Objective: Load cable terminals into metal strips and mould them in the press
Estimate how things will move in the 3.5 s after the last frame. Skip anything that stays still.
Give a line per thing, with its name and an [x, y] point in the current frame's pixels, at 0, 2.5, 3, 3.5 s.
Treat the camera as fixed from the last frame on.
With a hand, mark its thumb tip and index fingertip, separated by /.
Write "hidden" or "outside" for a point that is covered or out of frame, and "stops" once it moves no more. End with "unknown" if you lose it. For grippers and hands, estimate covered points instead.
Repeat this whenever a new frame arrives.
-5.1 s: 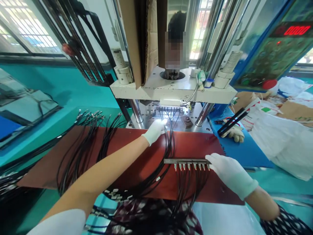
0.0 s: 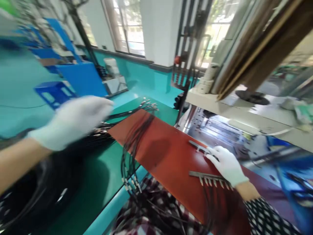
grey metal terminal strip: [202, 148] [207, 154] [207, 153] [213, 153]
left hand: [109, 109]/[111, 107] [197, 150]/[198, 149] [198, 149]/[198, 148] [202, 148]/[202, 146]

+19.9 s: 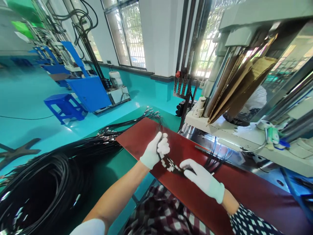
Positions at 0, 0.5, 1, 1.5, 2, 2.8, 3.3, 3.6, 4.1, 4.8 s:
grey metal terminal strip: [208, 153] [208, 153] [208, 153] [208, 153] [215, 156] [204, 162] [210, 164] [210, 162] [208, 159] [210, 159]
bundle of black cables with terminals: [169, 164] outside [219, 223] [197, 217] [195, 220] [195, 216] [195, 217] [194, 217] [194, 212] [192, 215]
left hand: [163, 133]/[167, 138] outside [250, 194]/[246, 184] [227, 156]/[236, 166] [208, 155]/[205, 153] [207, 155]/[205, 170] [215, 158]/[211, 169] [215, 159]/[208, 167] [212, 156]/[206, 166] [214, 159]/[204, 166]
right hand: [186, 167]/[184, 166] [270, 159]/[243, 148] unknown

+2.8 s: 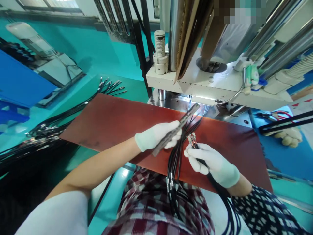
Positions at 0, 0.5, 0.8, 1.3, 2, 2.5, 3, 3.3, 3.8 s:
grey metal terminal strip: [176, 130] [183, 130] [183, 127] [180, 125] [183, 124] [181, 126] [181, 126] [183, 125] [182, 128]
left hand: [179, 121]/[178, 137] [189, 122]/[185, 135] [189, 123]/[182, 133] [185, 120]/[180, 132] [187, 124]/[178, 133] [187, 122]/[181, 133] [185, 122]/[180, 135] [187, 126]/[177, 134] [188, 125]/[182, 136]
right hand: [187, 150]/[185, 158] [176, 146]/[180, 156] [174, 147]/[174, 154] [178, 144]/[182, 150] [176, 144]/[179, 149] [181, 143]/[182, 146] [182, 141]/[185, 149] [178, 140]/[180, 146] [185, 143]/[187, 146]

